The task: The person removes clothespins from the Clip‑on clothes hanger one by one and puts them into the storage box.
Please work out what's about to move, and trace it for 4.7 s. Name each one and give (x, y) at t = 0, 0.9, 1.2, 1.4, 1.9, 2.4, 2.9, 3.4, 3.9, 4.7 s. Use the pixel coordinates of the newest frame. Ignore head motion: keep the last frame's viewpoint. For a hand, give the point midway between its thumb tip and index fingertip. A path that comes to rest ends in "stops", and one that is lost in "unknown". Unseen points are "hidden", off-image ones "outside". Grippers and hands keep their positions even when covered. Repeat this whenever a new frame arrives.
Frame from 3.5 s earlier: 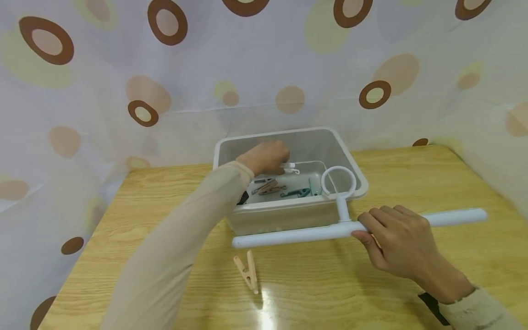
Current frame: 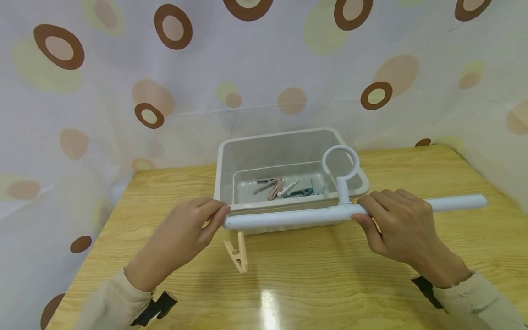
white clip-on clothes hanger: (345, 212) (338, 211) (338, 211) (338, 211) (338, 214) (341, 212) (345, 209) (357, 207) (356, 211) (353, 215)
peach clothespin: (239, 254) (236, 252) (238, 249) (230, 245) (221, 239) (221, 246) (223, 246) (211, 232) (205, 210) (242, 168)
left hand: (235, 212) (253, 247) (256, 250) (250, 245) (234, 243) (234, 249) (234, 247) (221, 233) (215, 211) (245, 177)
right hand: (363, 211) (355, 210) (353, 209) (352, 210) (356, 214) (357, 211) (360, 207) (372, 206) (372, 209) (371, 214)

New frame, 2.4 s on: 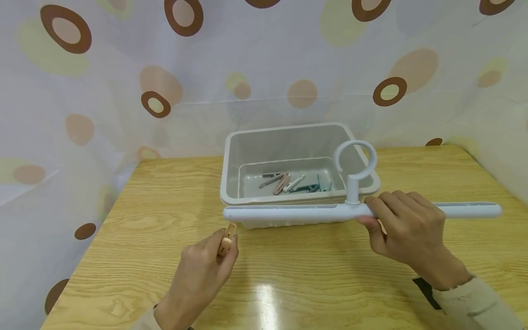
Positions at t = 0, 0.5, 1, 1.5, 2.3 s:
white clip-on clothes hanger: (352, 211) (356, 208) (369, 206) (368, 210) (364, 215)
peach clothespin: (227, 240) (229, 240) (217, 226) (212, 203) (251, 162)
left hand: (239, 244) (240, 241) (227, 227) (221, 205) (254, 171)
right hand: (370, 210) (372, 206) (386, 206) (385, 209) (384, 214)

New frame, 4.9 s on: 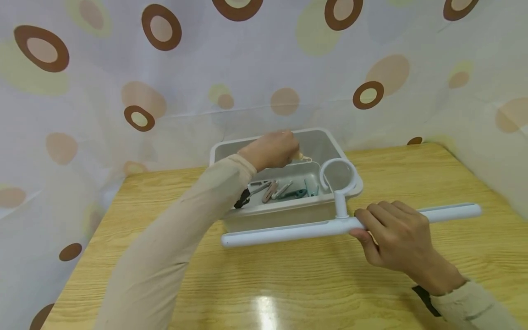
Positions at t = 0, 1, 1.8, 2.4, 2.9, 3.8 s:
white clip-on clothes hanger: (342, 225) (344, 229) (342, 232) (337, 239) (335, 250) (322, 288)
left hand: (294, 160) (293, 184) (274, 153) (234, 170) (237, 174) (237, 174)
right hand: (359, 221) (362, 225) (360, 229) (353, 236) (351, 247) (338, 282)

